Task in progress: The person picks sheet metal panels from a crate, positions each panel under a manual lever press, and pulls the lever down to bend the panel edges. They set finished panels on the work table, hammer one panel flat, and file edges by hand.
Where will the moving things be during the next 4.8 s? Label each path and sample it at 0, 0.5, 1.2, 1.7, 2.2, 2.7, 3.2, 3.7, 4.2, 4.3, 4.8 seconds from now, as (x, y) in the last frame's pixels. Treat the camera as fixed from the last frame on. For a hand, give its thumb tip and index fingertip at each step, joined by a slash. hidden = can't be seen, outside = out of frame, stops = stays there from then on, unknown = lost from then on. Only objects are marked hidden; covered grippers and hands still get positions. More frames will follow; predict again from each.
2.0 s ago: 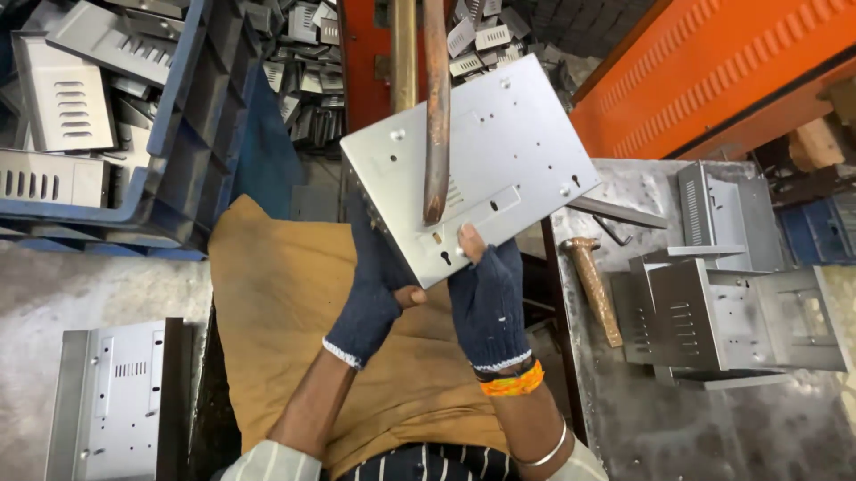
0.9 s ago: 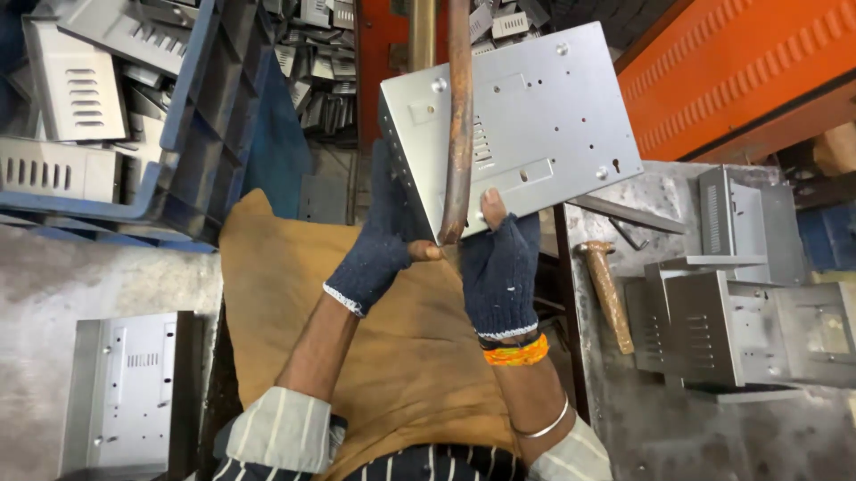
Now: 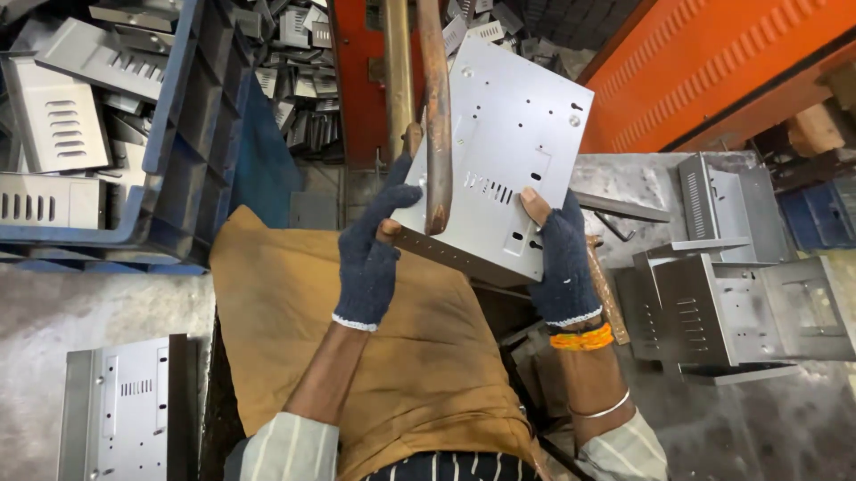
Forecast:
folded metal chassis with louvered end: (498, 158) (500, 137) (481, 135) (474, 134) (432, 144) (450, 127) (493, 219) (520, 197) (517, 185) (517, 184) (455, 296)
left hand: (394, 218)/(415, 198) (398, 222)/(411, 204) (454, 248)/(413, 190) (400, 248)/(376, 194) (349, 258)/(334, 209) (373, 226)/(337, 171) (427, 226)/(396, 154) (429, 241)/(400, 145) (422, 225)/(410, 148) (420, 223)/(412, 149) (289, 277)/(330, 257)
right hand: (529, 196)/(525, 176) (533, 180)/(533, 146) (531, 153)/(518, 126) (519, 161)/(505, 131) (479, 164)/(467, 134) (497, 159)/(476, 141) (463, 177)/(480, 208) (463, 187)/(490, 210) (461, 190)/(484, 202) (458, 179)/(480, 198) (471, 268)/(491, 299)

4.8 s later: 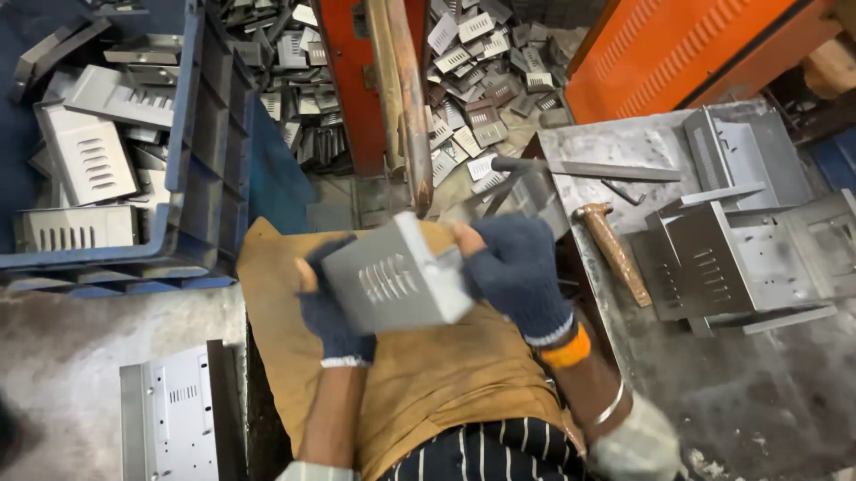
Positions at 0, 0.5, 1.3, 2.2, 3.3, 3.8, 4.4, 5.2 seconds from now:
folded metal chassis with louvered end: (441, 254) (320, 200) (308, 145) (352, 199) (790, 259) (804, 239) stops
folded perforated metal chassis: (177, 421) (177, 421) (177, 421) (177, 421) (177, 421) (177, 421) (153, 437) (349, 299)
left hand: (297, 265)/(334, 244) (398, 208)/(379, 213) (390, 181)/(376, 176) (414, 200)/(397, 216) (656, 332)/(705, 309) (451, 255)/(456, 237) (210, 415)/(189, 427) (121, 101)/(133, 114)
right hand: (456, 230)/(480, 259) (456, 229)/(456, 175) (426, 218)/(437, 153) (487, 192)/(462, 176) (837, 300)/(815, 312) (463, 256)/(462, 262) (322, 340)/(328, 336) (408, 345)/(396, 307)

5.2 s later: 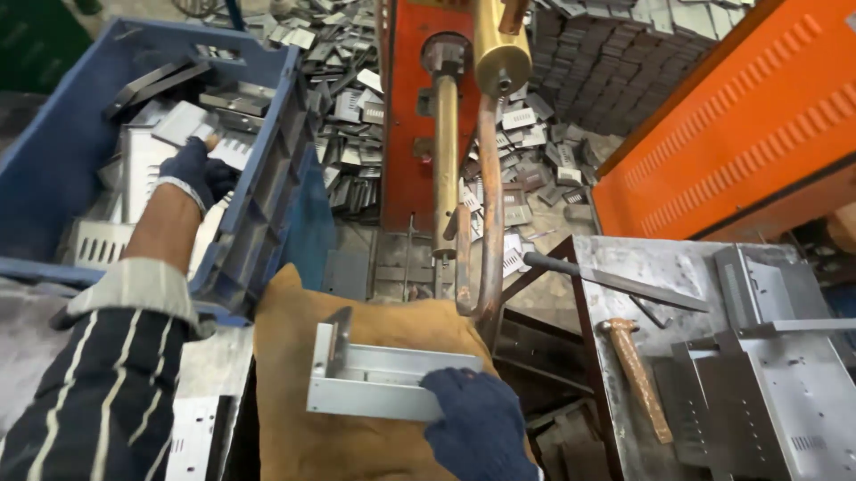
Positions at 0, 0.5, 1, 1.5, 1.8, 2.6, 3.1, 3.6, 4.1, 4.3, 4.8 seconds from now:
folded perforated metal chassis: (395, 378) (384, 320) (687, 274) (623, 293) (580, 296) (565, 305) (570, 268) (553, 234) (561, 229) (567, 233) (559, 234)
small louvered metal panel: (205, 136) (221, 129) (317, 228) (443, 359) (447, 327) (504, 366) hidden hidden hidden hidden hidden
left hand: (208, 137)/(214, 148) (225, 129)/(230, 140) unknown
right hand: (431, 430)/(426, 386) (415, 408)/(450, 382) outside/(642, 458) (632, 328)/(607, 301) (587, 342)/(580, 314) (555, 372)/(563, 338) (567, 334)/(570, 302) (545, 293)/(553, 266) (550, 285)/(564, 254) (550, 288)/(560, 259) (538, 292)/(543, 267)

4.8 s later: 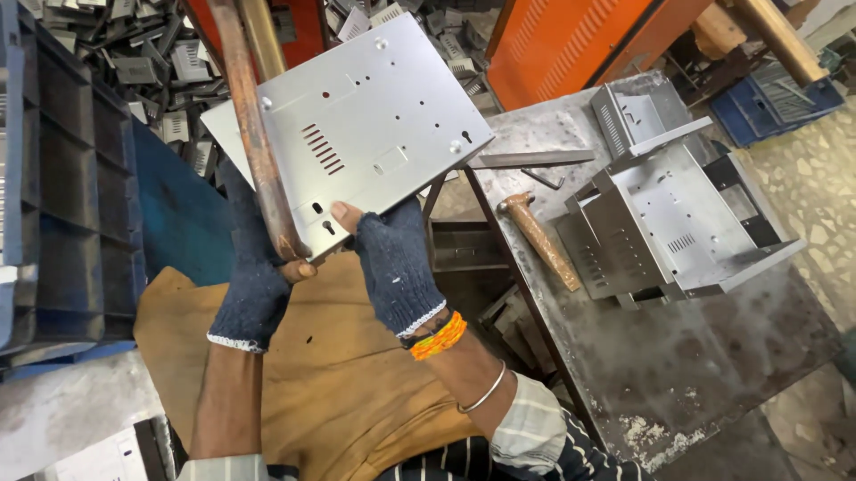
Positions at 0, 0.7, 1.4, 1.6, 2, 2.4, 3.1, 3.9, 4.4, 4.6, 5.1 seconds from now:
folded perforated metal chassis: (348, 134) (340, 129) (335, 127) (339, 124) (340, 129) (335, 152) (344, 139) (348, 138) (345, 138) (341, 143) (319, 134)
small louvered metal panel: hidden hidden hidden hidden hidden (238, 221) (239, 232) (241, 244) (239, 241) (240, 245) hidden
left hand: (325, 270)/(232, 169) (321, 265)/(226, 152) (320, 263)/(219, 157) (320, 265)/(224, 156) (217, 237)/(236, 155) (227, 253)/(238, 207) (253, 251)/(267, 218) (262, 244)/(266, 222) (262, 248)/(273, 224) (263, 251)/(271, 231) (333, 250)/(273, 214)
right hand: (338, 209)/(347, 178) (332, 202)/(347, 163) (330, 200)/(346, 156) (331, 201)/(343, 159) (338, 206)/(351, 156) (359, 215)/(359, 171) (384, 178)/(383, 147) (392, 166)/(392, 133) (391, 165)/(389, 129) (387, 168)/(386, 133) (373, 141)/(359, 111)

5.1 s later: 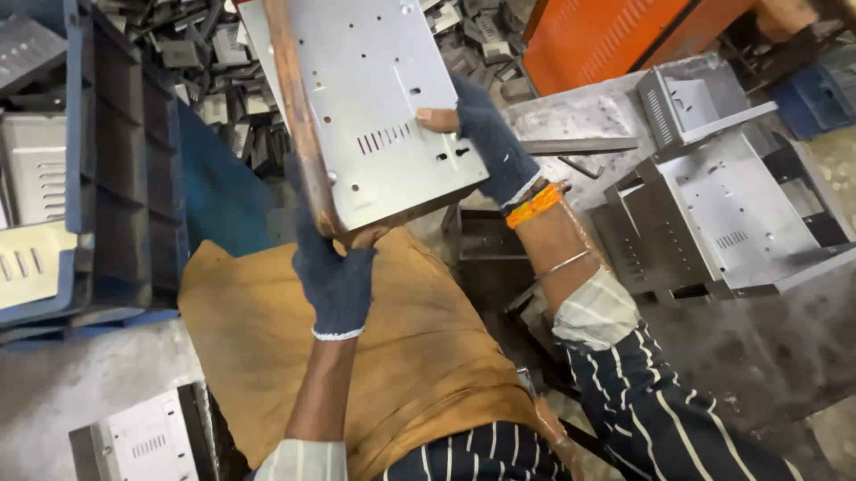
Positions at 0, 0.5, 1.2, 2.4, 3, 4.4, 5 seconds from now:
folded perforated metal chassis: (368, 110) (366, 103) (335, 117) (406, 189) (465, 249) (504, 259) (497, 228)
small louvered metal panel: hidden hidden hidden (328, 229) (459, 286) (504, 256) (496, 185)
copper-colored hammer: (585, 225) (585, 225) (585, 225) (585, 225) (584, 213) (600, 268) (597, 306)
left hand: (379, 228)/(321, 191) (369, 226)/(304, 188) (309, 240)/(277, 212) (347, 227)/(343, 229) (435, 239)/(442, 243) (504, 205)/(500, 213) (504, 197)/(496, 174)
right hand: (423, 117)/(407, 86) (422, 122)/(410, 82) (392, 146)/(388, 96) (456, 199)/(423, 204) (562, 220)/(583, 202) (610, 250)/(589, 247) (601, 287)/(579, 288)

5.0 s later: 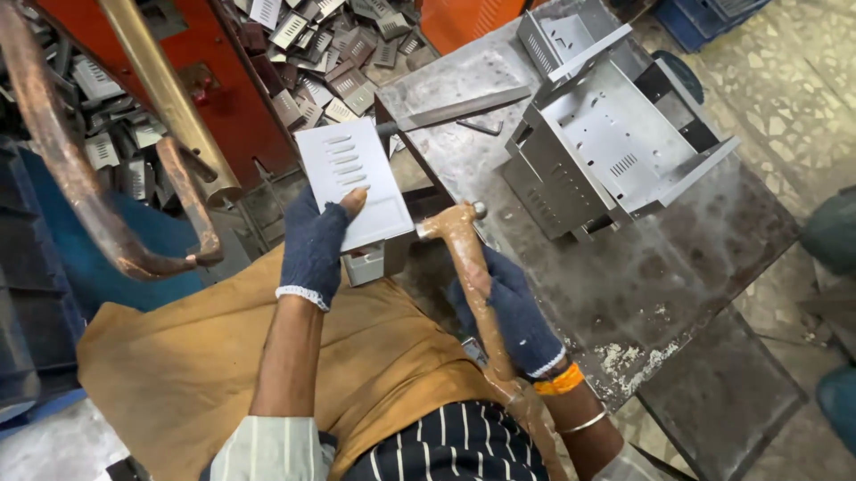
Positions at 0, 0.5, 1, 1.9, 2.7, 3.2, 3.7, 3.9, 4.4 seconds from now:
folded perforated metal chassis: (368, 227) (363, 232) (365, 231) (378, 265) (363, 248) (290, 251) (259, 195) (260, 190) (270, 193)
small louvered metal panel: (353, 183) (350, 186) (355, 189) (375, 263) (358, 283) (191, 306) (154, 256) stops
copper-colored hammer: (475, 283) (494, 274) (470, 302) (475, 263) (485, 192) (469, 189) stops
left hand: (362, 195)/(353, 171) (357, 195)/(346, 174) (357, 200)/(346, 182) (353, 264)/(360, 258) (324, 278)/(338, 272) (191, 321)/(152, 272) (186, 270)/(127, 197) (182, 272)/(128, 194) (185, 278)/(144, 198)
right hand: (471, 264)/(458, 268) (490, 261)/(472, 267) (468, 279)/(455, 283) (467, 248)/(463, 237) (427, 185)/(420, 163) (232, 234)/(295, 252) (189, 198)/(246, 208) (198, 200)/(247, 206) (196, 198)/(240, 209)

